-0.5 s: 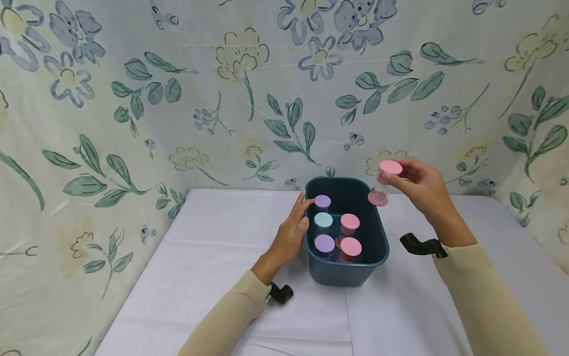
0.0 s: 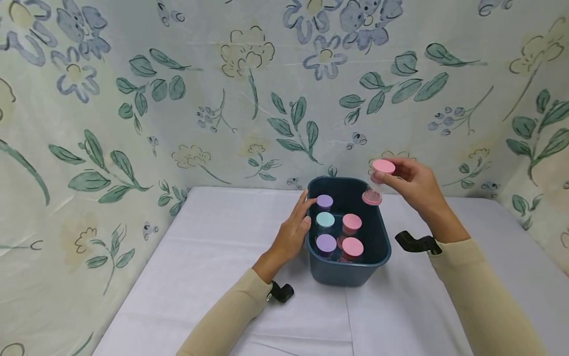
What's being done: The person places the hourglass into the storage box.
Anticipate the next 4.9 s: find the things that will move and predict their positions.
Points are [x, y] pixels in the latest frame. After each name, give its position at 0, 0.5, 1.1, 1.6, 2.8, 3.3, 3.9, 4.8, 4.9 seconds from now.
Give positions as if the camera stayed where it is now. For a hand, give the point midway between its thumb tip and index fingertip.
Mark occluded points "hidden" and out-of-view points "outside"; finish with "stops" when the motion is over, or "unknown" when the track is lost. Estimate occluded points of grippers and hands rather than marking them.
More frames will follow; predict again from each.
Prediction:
pink hourglass: [378, 182] [367, 185] [365, 191] [366, 192] [352, 198] [346, 203] [346, 206] stops
right hand: [385, 167] [375, 171] [370, 179] [374, 180] [357, 189] [351, 196] [351, 198] stops

